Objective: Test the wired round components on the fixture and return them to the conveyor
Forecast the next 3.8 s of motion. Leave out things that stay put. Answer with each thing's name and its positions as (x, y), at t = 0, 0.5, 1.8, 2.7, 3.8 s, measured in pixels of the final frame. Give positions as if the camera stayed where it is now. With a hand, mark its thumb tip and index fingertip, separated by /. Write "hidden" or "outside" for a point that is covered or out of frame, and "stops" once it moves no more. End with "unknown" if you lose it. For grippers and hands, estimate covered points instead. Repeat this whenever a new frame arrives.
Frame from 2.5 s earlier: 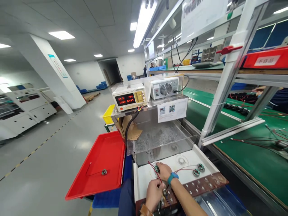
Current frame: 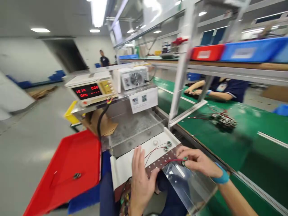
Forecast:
round component with red and black wires: (184, 160) (129, 155) (130, 157) (133, 155) (132, 156)
left hand: (151, 166)/(143, 151) (126, 183)/(127, 191) (132, 175)/(135, 176) (140, 164)/(138, 170) (142, 165)/(139, 170)
right hand: (186, 163)/(180, 160) (128, 153)/(131, 152) (133, 160)/(134, 156) stops

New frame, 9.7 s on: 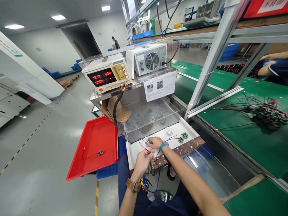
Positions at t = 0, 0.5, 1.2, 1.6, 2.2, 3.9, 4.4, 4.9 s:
round component with red and black wires: (148, 142) (149, 142) (149, 142) (149, 143) (147, 143) (265, 131) hidden hidden
right hand: (147, 146)/(148, 141) (147, 145)/(148, 141) (147, 145)/(148, 142) (147, 146)/(148, 143) (147, 146)/(146, 141) (262, 131)/(271, 127) unknown

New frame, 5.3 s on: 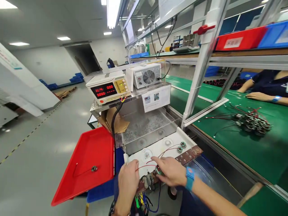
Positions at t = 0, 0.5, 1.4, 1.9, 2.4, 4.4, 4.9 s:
round component with red and black wires: (159, 170) (145, 153) (146, 153) (146, 152) (147, 153) (260, 126) hidden
left hand: (138, 164)/(140, 164) (135, 192)/(134, 202) (152, 163)/(152, 165) (155, 164)/(155, 164) (155, 165)/(155, 165) unknown
right hand: (159, 176)/(153, 161) (147, 157)/(142, 153) (147, 157)/(145, 153) (147, 156)/(145, 153) (147, 156)/(145, 154) (252, 129)/(261, 128) outside

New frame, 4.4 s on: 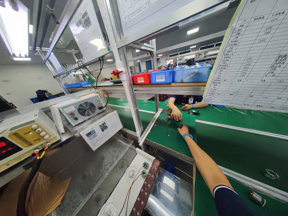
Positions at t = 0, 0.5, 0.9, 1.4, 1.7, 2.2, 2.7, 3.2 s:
round component with red and black wires: (271, 175) (271, 175) (217, 161) (106, 213) outside outside outside outside
right hand: (180, 128)/(183, 125) (219, 146)/(223, 144) (212, 160)/(214, 160) (107, 215)/(115, 211) outside/(107, 215) outside stops

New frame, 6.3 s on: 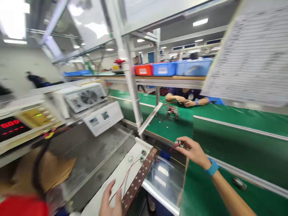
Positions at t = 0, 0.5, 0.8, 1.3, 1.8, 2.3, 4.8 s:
round component with red and black wires: (181, 144) (102, 191) (99, 195) (104, 194) (105, 195) (104, 193) hidden
right hand: (178, 148)/(177, 141) (102, 197)/(108, 185) (97, 203)/(107, 187) (104, 199)/(106, 190) (104, 199)/(106, 190) (104, 199)/(106, 190) outside

